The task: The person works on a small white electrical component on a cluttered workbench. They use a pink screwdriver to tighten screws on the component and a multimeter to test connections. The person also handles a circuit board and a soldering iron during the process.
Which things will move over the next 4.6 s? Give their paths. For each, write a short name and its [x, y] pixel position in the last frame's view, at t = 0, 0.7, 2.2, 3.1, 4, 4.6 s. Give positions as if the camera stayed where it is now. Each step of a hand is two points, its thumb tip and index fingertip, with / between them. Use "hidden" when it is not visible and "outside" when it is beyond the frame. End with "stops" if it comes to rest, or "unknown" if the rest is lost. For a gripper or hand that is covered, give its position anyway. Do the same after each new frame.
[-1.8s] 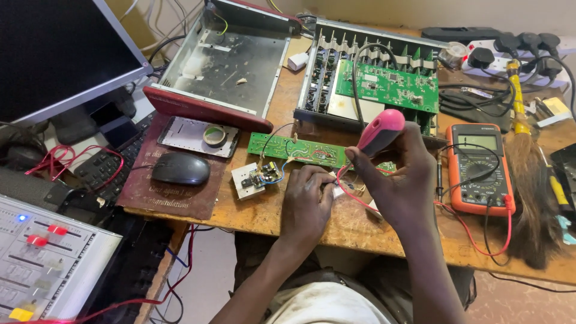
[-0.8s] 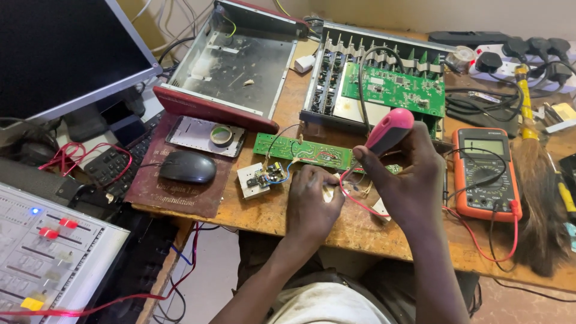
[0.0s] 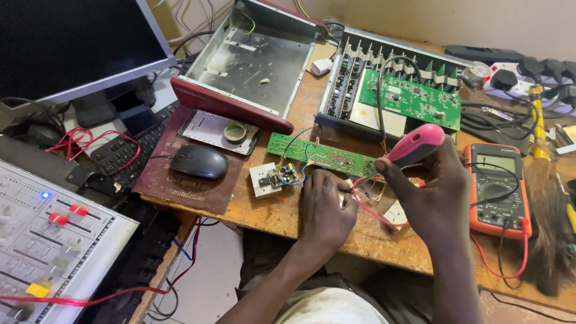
pink screwdriver: [396, 157] [394, 159] [390, 160] [391, 166] stops
right hand: [378, 162]/[405, 149] [374, 160]/[404, 158] [394, 145]/[401, 124] [399, 158]/[394, 135] [381, 141]/[396, 124] [381, 148]/[388, 137]

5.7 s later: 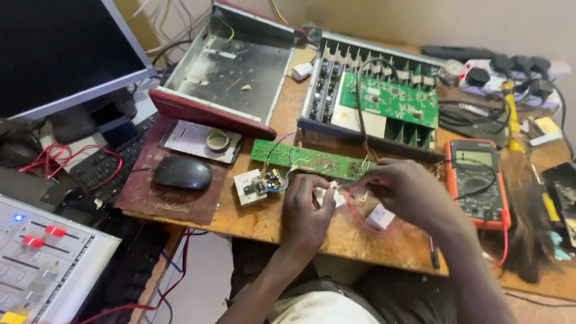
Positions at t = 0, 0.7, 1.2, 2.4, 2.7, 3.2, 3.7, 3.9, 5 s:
pink screwdriver: [374, 181] [429, 188] [423, 180] [400, 157] [398, 156] [397, 158] [401, 163] [394, 162] [460, 178]
left hand: [330, 195]/[325, 190] [337, 199]/[342, 188] [331, 195]/[332, 181] [328, 196]/[330, 183] [335, 198]/[336, 191] [322, 203]/[323, 188] [331, 198]/[329, 193] [334, 201]/[329, 196] [348, 208]/[350, 195]
right hand: [370, 191]/[361, 188] [488, 154]/[508, 151] [494, 155]/[503, 154] [414, 141]/[459, 103] [406, 134]/[447, 98] [403, 139]/[443, 104] [407, 142]/[451, 114] [401, 143]/[445, 115] [482, 155]/[536, 139]

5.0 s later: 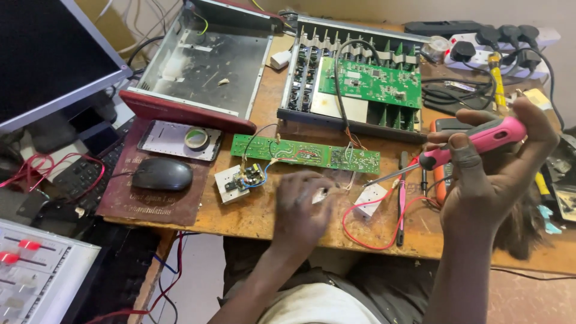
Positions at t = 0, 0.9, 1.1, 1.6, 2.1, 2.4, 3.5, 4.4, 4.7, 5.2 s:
pink screwdriver: [438, 157] [456, 160] [461, 161] [468, 164] [465, 166] [451, 171] [442, 171] [413, 167] [405, 168] [408, 168]
white finned heatsink block: [320, 193] [308, 184] stops
left hand: [333, 197]/[333, 184] [361, 192]/[364, 190] [361, 197]/[370, 191] [364, 198]/[368, 196] [367, 195]/[370, 199] [364, 195]/[372, 193] [367, 196]/[373, 196] stops
right hand: [459, 132]/[513, 110] [479, 135]/[544, 112] [486, 137]/[547, 113] [496, 139]/[559, 112] [488, 142]/[551, 118] [470, 146]/[527, 125] [458, 146]/[509, 128] [416, 148]/[440, 131] [423, 135]/[424, 131] [440, 156]/[401, 131]

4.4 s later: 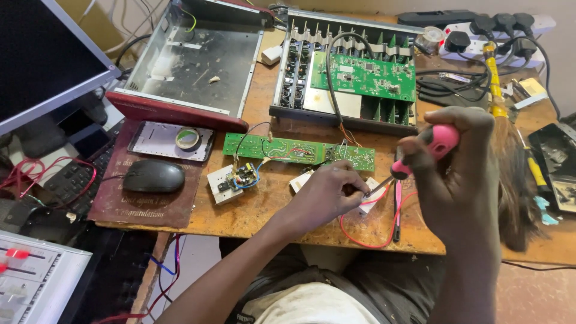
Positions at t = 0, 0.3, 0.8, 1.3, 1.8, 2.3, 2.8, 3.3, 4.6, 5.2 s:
pink screwdriver: [407, 165] [399, 166] [402, 166] [404, 166] [407, 167] [412, 173] [406, 174] [406, 177] [418, 165] [449, 179]
left hand: [362, 194]/[367, 196] [360, 194]/[366, 195] [362, 194]/[367, 195] [364, 195]/[368, 196] [364, 197]/[372, 194] [368, 197]/[374, 194] [360, 194]/[367, 198] [359, 193]/[367, 198] [364, 195]/[370, 197] [367, 212]/[387, 172]
right hand: [410, 145]/[434, 127] [417, 132]/[418, 127] [434, 153]/[394, 128] [431, 142]/[415, 129] [424, 147]/[420, 125] [408, 139]/[436, 140] [426, 172]/[416, 142] [417, 167]/[409, 138] [395, 153]/[431, 137] [461, 169]/[498, 154]

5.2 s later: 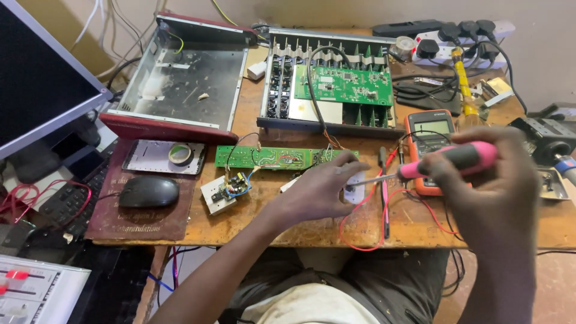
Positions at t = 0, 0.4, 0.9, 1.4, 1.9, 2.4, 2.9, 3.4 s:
pink screwdriver: [419, 168] [449, 154] [373, 169] [363, 169] [344, 184] [362, 217] [369, 225] [370, 225]
white finned heatsink block: [355, 188] [343, 165] [319, 155] [317, 171] [316, 174] [308, 168] stops
left hand: [353, 207]/[369, 168] [363, 186]/[336, 150] [339, 156]/[321, 158] [320, 175]/[319, 164] [322, 186]/[315, 172] [318, 178]/[310, 156] stops
right hand: [429, 158]/[459, 142] [472, 179]/[485, 177] [348, 188]/[358, 161] [336, 181]/[344, 167] [327, 183]/[332, 175] [357, 231]/[362, 214] [366, 238]/[368, 224] [367, 238]/[368, 220]

